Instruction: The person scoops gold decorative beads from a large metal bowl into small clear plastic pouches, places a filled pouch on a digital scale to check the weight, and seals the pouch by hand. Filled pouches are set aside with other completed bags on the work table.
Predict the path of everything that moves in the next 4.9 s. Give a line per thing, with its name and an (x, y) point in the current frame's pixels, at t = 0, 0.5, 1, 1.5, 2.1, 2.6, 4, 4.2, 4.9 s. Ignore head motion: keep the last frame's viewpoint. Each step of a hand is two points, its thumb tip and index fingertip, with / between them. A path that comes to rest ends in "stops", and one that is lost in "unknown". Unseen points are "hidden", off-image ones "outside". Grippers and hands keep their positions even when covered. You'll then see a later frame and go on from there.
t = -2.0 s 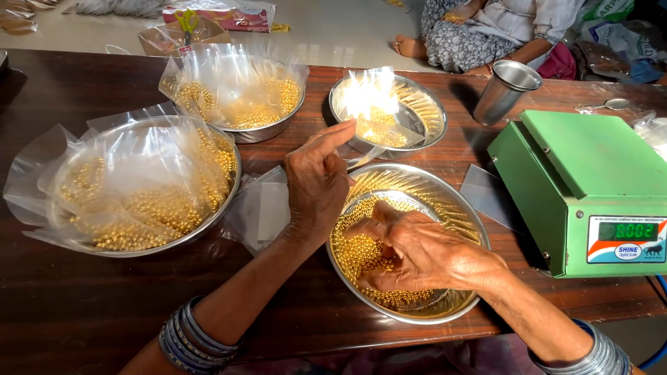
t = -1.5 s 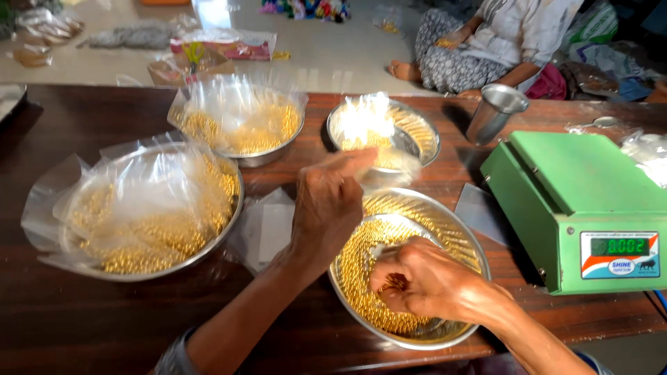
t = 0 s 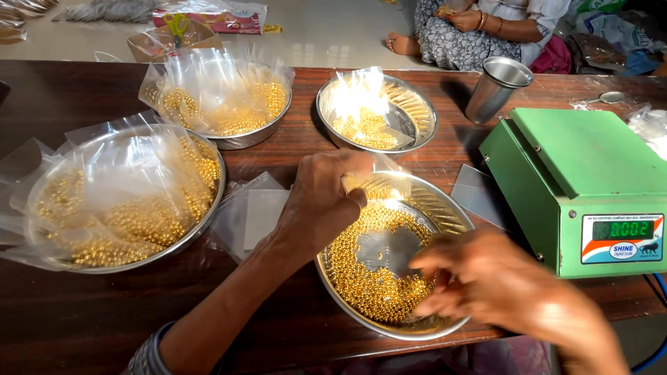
small clear plastic pouch for gold beads: (379, 183) (375, 174) (378, 168) (395, 222) (391, 235) (384, 211) (391, 233) (388, 242) (383, 224)
left hand: (362, 193)/(370, 160) (353, 182)/(366, 151) (354, 178)/(368, 145) (370, 233)/(381, 195) (382, 240)/(387, 213) (365, 209)/(368, 187) (373, 235)/(380, 198) (376, 236)/(374, 217) (377, 235)/(368, 219)
right hand: (434, 302)/(424, 268) (375, 287)/(363, 212) (380, 282)/(368, 267) (452, 288)/(440, 265) (442, 242)/(392, 213) (400, 316)/(388, 276) (426, 228)/(410, 219) (407, 216)/(401, 212) (437, 231)/(399, 208)

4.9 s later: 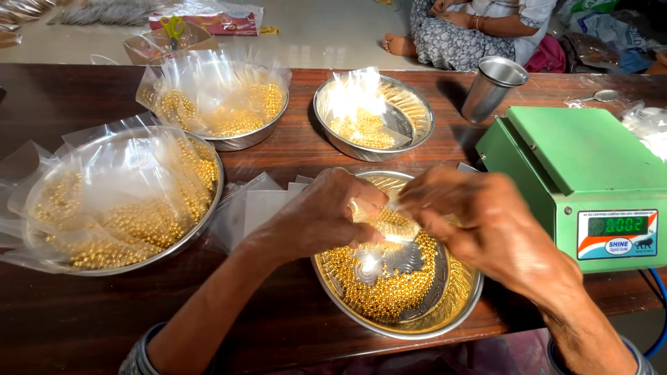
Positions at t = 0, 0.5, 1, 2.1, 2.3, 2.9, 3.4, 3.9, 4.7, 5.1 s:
small clear plastic pouch for gold beads: (386, 224) (397, 229) (416, 231) (403, 240) (399, 242) (401, 251) (412, 253) (578, 138) (564, 144) (564, 144)
left hand: (380, 234)/(371, 219) (385, 200)/(381, 178) (396, 210)/(411, 214) (392, 238)/(401, 212) (391, 250)/(405, 214) (392, 237)/(403, 223) (386, 249)/(379, 238) (544, 139)/(537, 141) (507, 153)/(559, 114) (435, 187)/(461, 146)
right hand: (440, 230)/(402, 208) (432, 219)/(426, 215) (444, 209)/(439, 201) (434, 244)/(443, 216) (432, 254)/(439, 217) (447, 265)/(447, 246) (478, 280)/(464, 269) (653, 140)/(654, 129) outside/(663, 152) outside

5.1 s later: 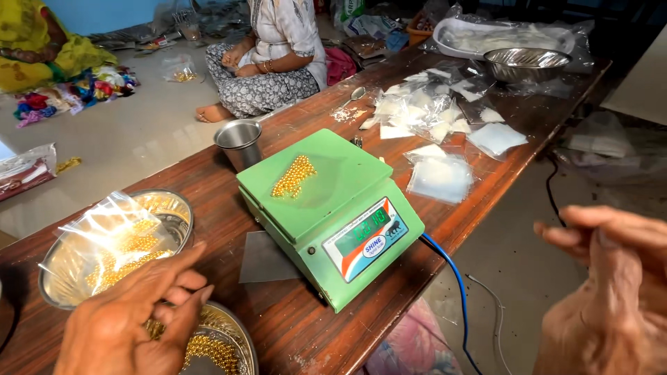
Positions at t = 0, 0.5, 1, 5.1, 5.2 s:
left hand: (194, 299)/(195, 245) (209, 325)/(211, 281) (229, 331)/(231, 293) (267, 222)/(279, 199) (268, 222)/(278, 196)
right hand: (612, 232)/(594, 225) (593, 251)/(584, 258) (578, 253)/(571, 258) unknown

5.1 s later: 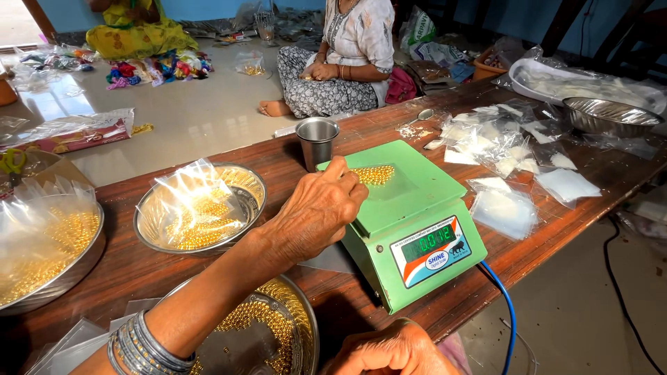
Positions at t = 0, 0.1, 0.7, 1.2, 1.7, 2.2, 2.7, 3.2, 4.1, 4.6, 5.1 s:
small clear plastic pouch for gold beads: (375, 179) (375, 181) (350, 225) (237, 327) (250, 323) (237, 338) (252, 310) (368, 145) (381, 187) stops
left hand: (334, 217)/(350, 198) (335, 218)/(351, 196) (326, 231)/(350, 214) (211, 356)/(235, 316) (217, 360)/(232, 326) (209, 366)/(225, 339) (211, 319)/(229, 308) (329, 138)/(341, 133) (336, 228)/(364, 185) (314, 264)/(322, 192) (291, 273)/(285, 207)

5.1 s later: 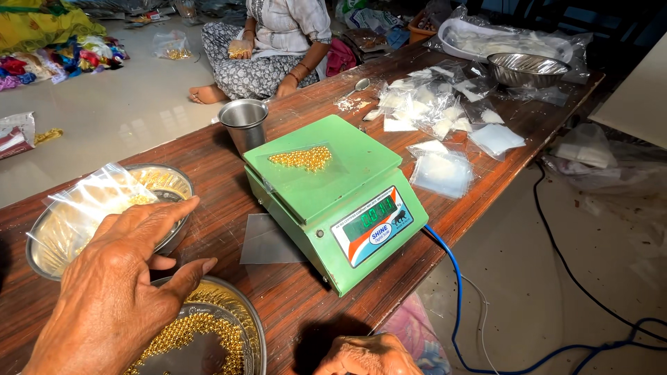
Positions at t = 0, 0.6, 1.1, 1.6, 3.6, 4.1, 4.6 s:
small clear plastic pouch for gold beads: (304, 164) (304, 164) (304, 164) (304, 164) (299, 163) (307, 164) (224, 247)
left hand: (213, 265)/(195, 194) (222, 274)/(212, 205) (234, 275)/(228, 205) (247, 277)/(243, 201) (253, 219)/(274, 156) (269, 199)/(281, 161) (179, 229)/(173, 241)
right hand: (359, 366)/outside (373, 356)/(332, 373) (358, 373)/outside outside unknown

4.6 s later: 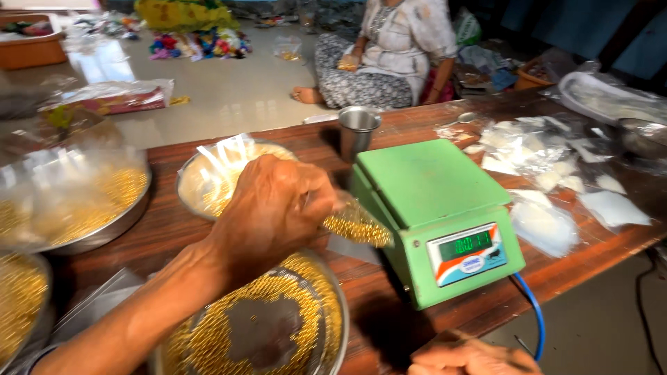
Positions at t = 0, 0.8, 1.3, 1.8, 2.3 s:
small clear plastic pouch for gold beads: (356, 221) (277, 307) (283, 326) (270, 331) (273, 322)
left hand: (332, 194)/(322, 202) (263, 296)/(254, 293) (248, 314)/(282, 281) (263, 301)/(273, 283) (265, 290)/(266, 279)
right hand: (468, 364)/(465, 361) (302, 313)/(299, 294) (320, 302)/(306, 282) (295, 355)/(288, 340) (291, 334)/(270, 322)

